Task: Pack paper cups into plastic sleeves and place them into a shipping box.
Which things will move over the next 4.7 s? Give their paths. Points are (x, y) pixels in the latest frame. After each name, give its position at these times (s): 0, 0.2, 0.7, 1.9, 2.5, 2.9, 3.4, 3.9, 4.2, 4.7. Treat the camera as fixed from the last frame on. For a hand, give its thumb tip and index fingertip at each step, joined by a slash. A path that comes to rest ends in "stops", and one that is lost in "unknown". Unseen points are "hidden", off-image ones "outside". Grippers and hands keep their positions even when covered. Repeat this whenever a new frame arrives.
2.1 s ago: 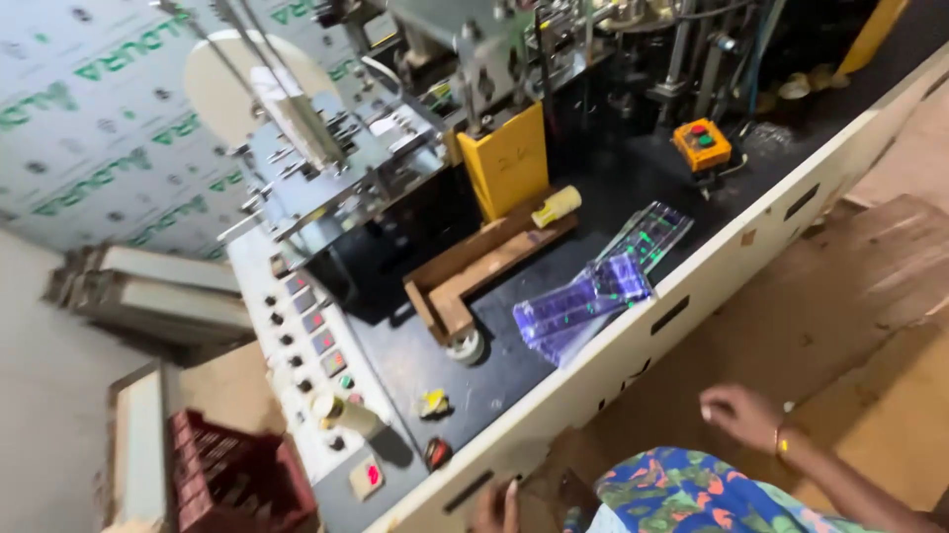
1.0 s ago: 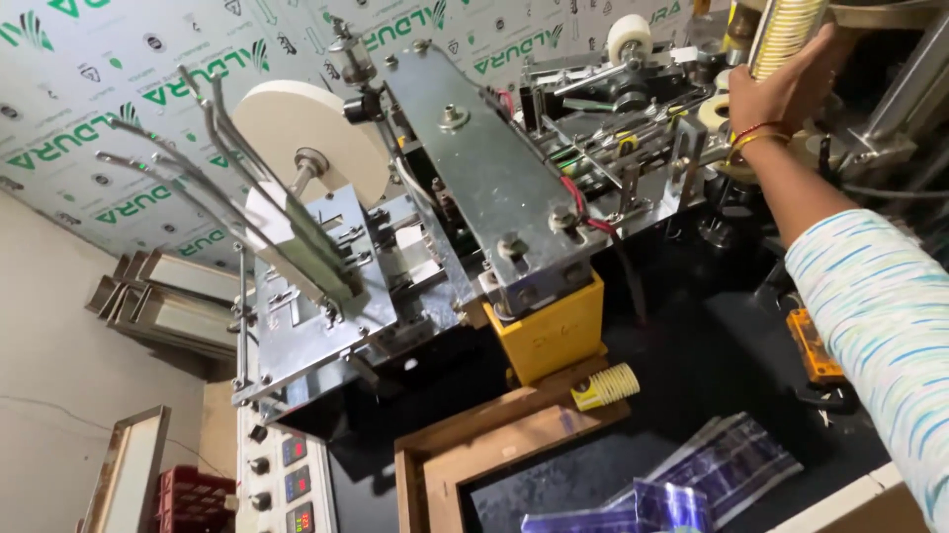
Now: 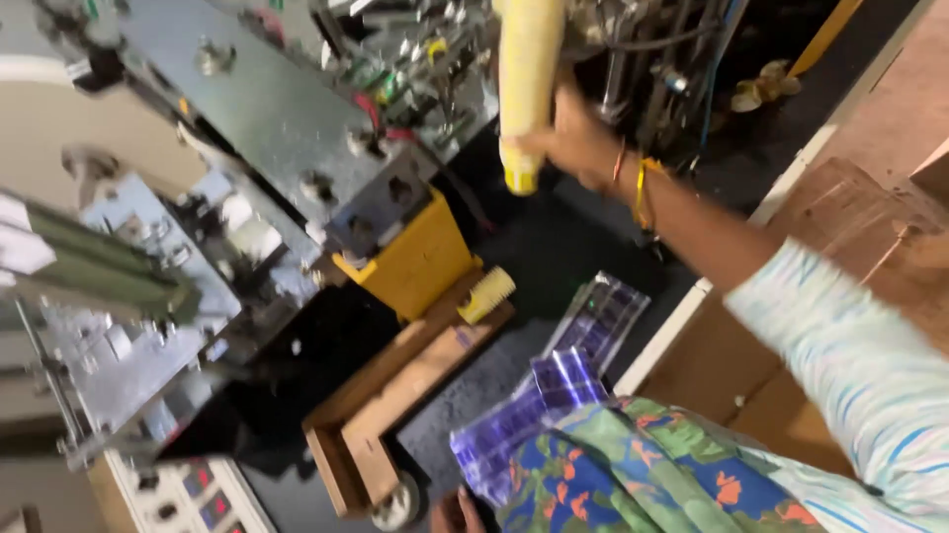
long stack of yellow paper cups: (529, 67) (571, 151) (522, 211) (427, 340) (401, 362) (390, 366) stops
small stack of yellow paper cups: (486, 296) (486, 296) (466, 299) (348, 406) hidden hidden hidden hidden hidden hidden
short stack of yellow paper cups: hidden hidden hidden hidden hidden (464, 301) (486, 286) stops
clear plastic sleeve with purple print: (564, 382) (564, 382) (564, 382) (564, 382) (564, 382) (564, 382) (559, 369) (522, 394) (526, 397) (523, 403)
right hand: (520, 119)/(539, 48) (527, 226)/(533, 197) (502, 247)/(545, 194) (493, 292)/(480, 268) (476, 328)/(465, 304) (473, 331)/(464, 305) (547, 361)/(542, 333) (519, 371)/(512, 363) (514, 371)/(505, 364) (527, 406)/(514, 378)

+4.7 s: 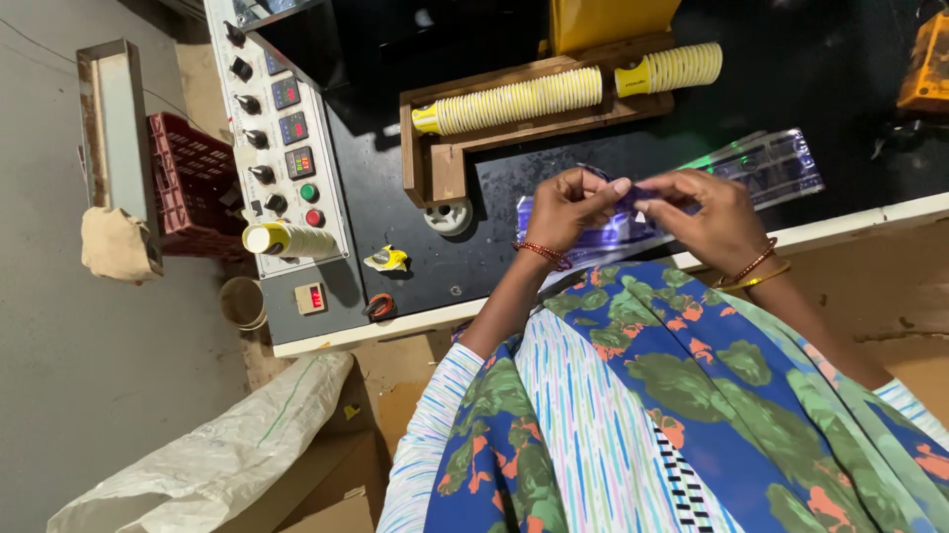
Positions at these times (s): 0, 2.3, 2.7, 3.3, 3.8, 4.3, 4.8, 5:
clear plastic sleeve with purple print: (626, 212) (689, 153) (702, 175) (611, 231) (625, 233) (630, 230) (624, 228) (619, 226)
left hand: (621, 186)/(608, 197) (512, 202)/(511, 213) (540, 203)/(532, 216) (591, 248)/(591, 223) (618, 233)/(608, 215) (629, 231)/(610, 243) (626, 224)/(587, 239) (607, 206)/(594, 183)

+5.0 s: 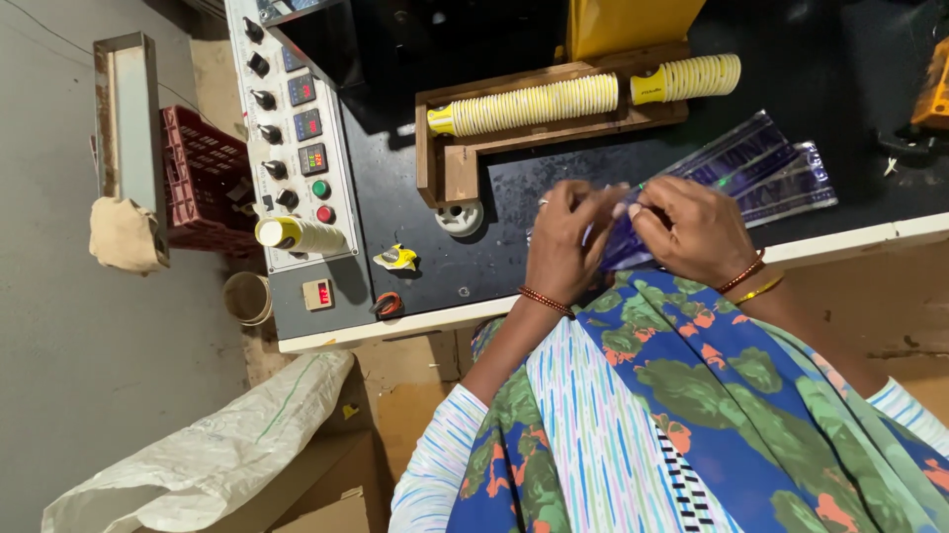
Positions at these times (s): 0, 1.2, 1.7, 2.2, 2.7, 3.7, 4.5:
long stack of yellow paper cups: (525, 107) (525, 107) (525, 107) (525, 107) (527, 125) (630, 238) (653, 244)
clear plastic sleeve with purple print: (623, 230) (581, 211) (591, 207) (565, 224) (516, 207) (540, 149) (615, 64)
left hand: (611, 209)/(599, 185) (584, 199)/(543, 171) (581, 201)/(568, 141) (556, 187)/(557, 178) (455, 141)/(454, 138) (559, 74)/(564, 46) (650, 202)/(668, 187)
right hand: (636, 207)/(651, 208) (600, 189)/(590, 150) (608, 184)/(614, 179) (595, 224)/(604, 225) (598, 136)/(613, 127) (612, 148)/(587, 70) (671, 208)/(659, 165)

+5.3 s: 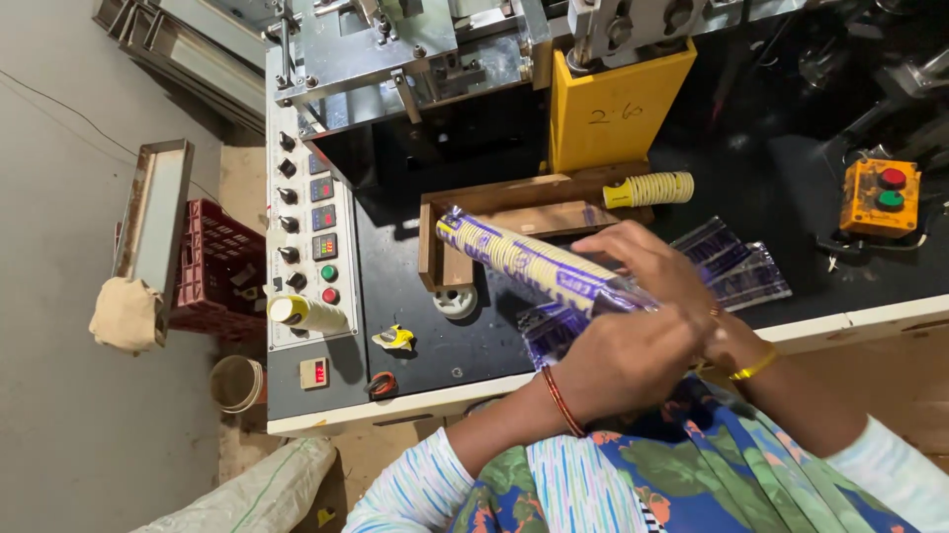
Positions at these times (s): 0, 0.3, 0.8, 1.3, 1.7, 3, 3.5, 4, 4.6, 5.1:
long stack of yellow paper cups: (571, 278) (600, 324) (594, 265) (729, 225) (596, 265) (472, 386) outside hidden hidden hidden
short stack of yellow paper cups: (649, 190) (649, 190) (649, 190) (649, 190) (649, 190) hidden hidden (533, 233) (467, 255) (467, 255)
stack of yellow paper cups: hidden hidden hidden hidden hidden hidden hidden hidden outside (815, 52)
clear plastic sleeve with purple print: (564, 274) (599, 323) (594, 264) (734, 224) (600, 263) (492, 357) outside hidden hidden hidden
left hand: (683, 330)/(682, 310) (620, 358)/(606, 279) (590, 275)/(582, 245) (562, 272)/(565, 263) (580, 264)/(574, 248) (514, 387)/(478, 342) outside (497, 377)/(491, 369) (482, 368)/(480, 362) (473, 373)/(470, 369)
right hand: (608, 288)/(586, 243) (600, 318)/(613, 323) (668, 292)/(640, 284) (585, 294)/(585, 285) (603, 256)/(607, 254) (447, 317)/(456, 309) unknown

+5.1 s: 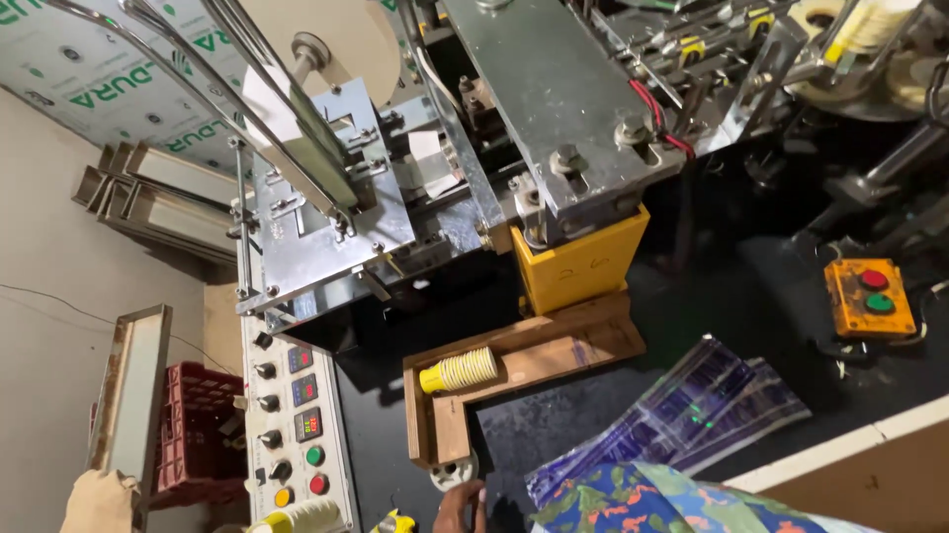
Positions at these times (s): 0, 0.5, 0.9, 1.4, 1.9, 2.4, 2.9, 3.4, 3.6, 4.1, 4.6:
stack of yellow paper cups: (738, 148) (614, 268) (535, 346) (510, 349) (499, 356) stops
clear plastic sleeve with purple print: hidden hidden hidden hidden (636, 406) (647, 411) (643, 456) (634, 460) (697, 424) hidden hidden
pile of purple-printed plastic sleeves: (675, 426) (675, 426) (675, 426) (675, 426) (652, 423) (655, 436) (673, 462) (666, 462) (648, 466) (644, 449) (647, 477)
left hand: (485, 491)/(481, 486) (490, 489)/(486, 481) (509, 495)/(507, 486) (515, 477)/(514, 466) (552, 483)/(528, 465) (528, 461)/(518, 473) (550, 446)/(527, 481) (518, 443)/(507, 481) (476, 461)/(470, 489) (654, 504)/(651, 449) (684, 497)/(684, 456)

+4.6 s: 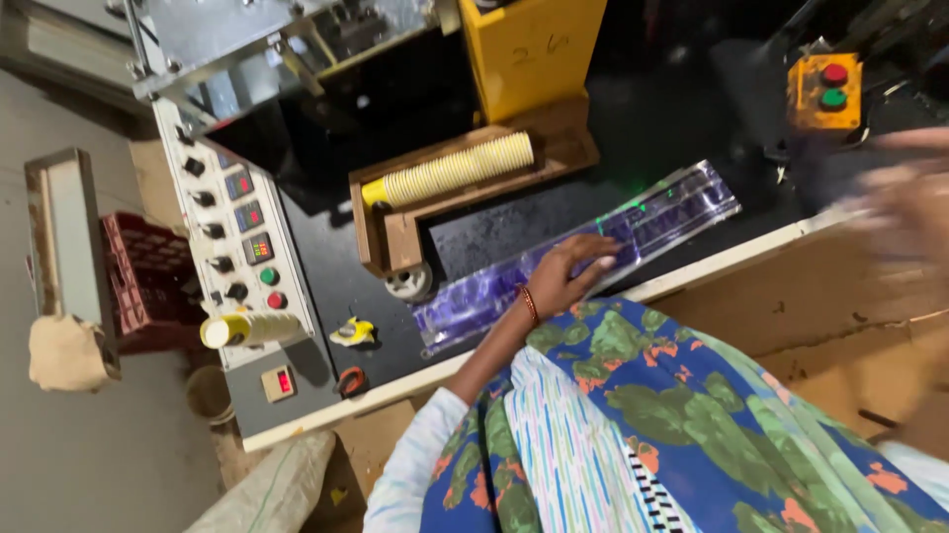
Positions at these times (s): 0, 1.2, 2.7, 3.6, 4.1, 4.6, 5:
stack of yellow paper cups: (451, 170) (451, 170) (448, 180) (546, 254) (560, 262) (536, 287) (487, 167)
clear plastic sleeve with purple print: hidden (580, 273) (446, 285) (483, 238) (487, 136) (500, 243) (470, 147)
left hand: (611, 280)/(615, 248) (575, 266)/(557, 278) (379, 199)/(383, 207) (464, 158)/(467, 135) (527, 199)/(525, 177) (582, 325)/(583, 305) (636, 293)/(645, 256)

